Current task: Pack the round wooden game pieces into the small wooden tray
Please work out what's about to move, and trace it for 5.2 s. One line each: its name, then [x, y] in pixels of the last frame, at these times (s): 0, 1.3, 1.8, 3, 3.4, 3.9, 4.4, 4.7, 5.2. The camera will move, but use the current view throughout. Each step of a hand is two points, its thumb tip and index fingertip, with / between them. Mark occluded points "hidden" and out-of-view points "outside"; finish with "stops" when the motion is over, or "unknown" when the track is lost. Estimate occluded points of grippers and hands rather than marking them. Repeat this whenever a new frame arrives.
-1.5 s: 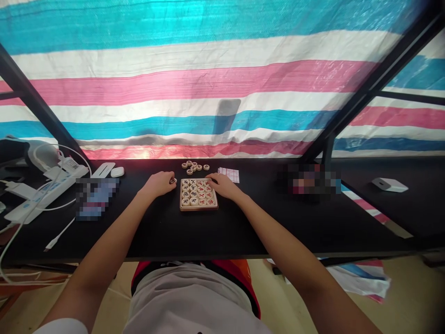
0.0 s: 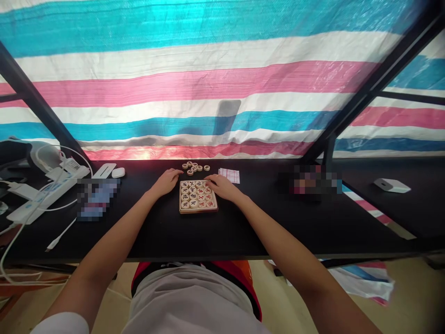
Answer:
round wooden game piece: [190, 173] [199, 194] [196, 192] hidden hidden hidden hidden hidden hidden
round wooden game piece: [185, 165] [185, 165] [185, 165] [180, 170] [174, 176] [201, 194] [199, 193] [198, 193] hidden
left hand: [178, 174]/[185, 172] [202, 196]/[202, 196] [200, 193]/[201, 192] [178, 172]/[180, 171] [174, 178]/[174, 176] [203, 197]/[203, 199] [201, 195]/[199, 199] [202, 195]/[200, 198] [189, 181]/[190, 181]

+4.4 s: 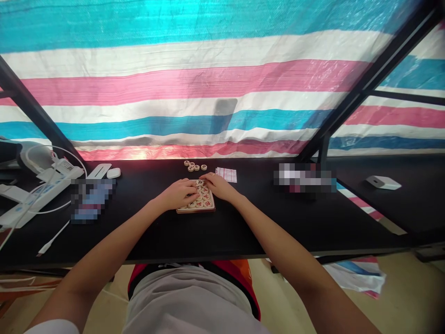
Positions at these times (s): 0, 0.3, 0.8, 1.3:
left hand: [199, 195]/[197, 199] [199, 195]/[198, 198] [186, 181]/[187, 181] [184, 179]/[186, 182]

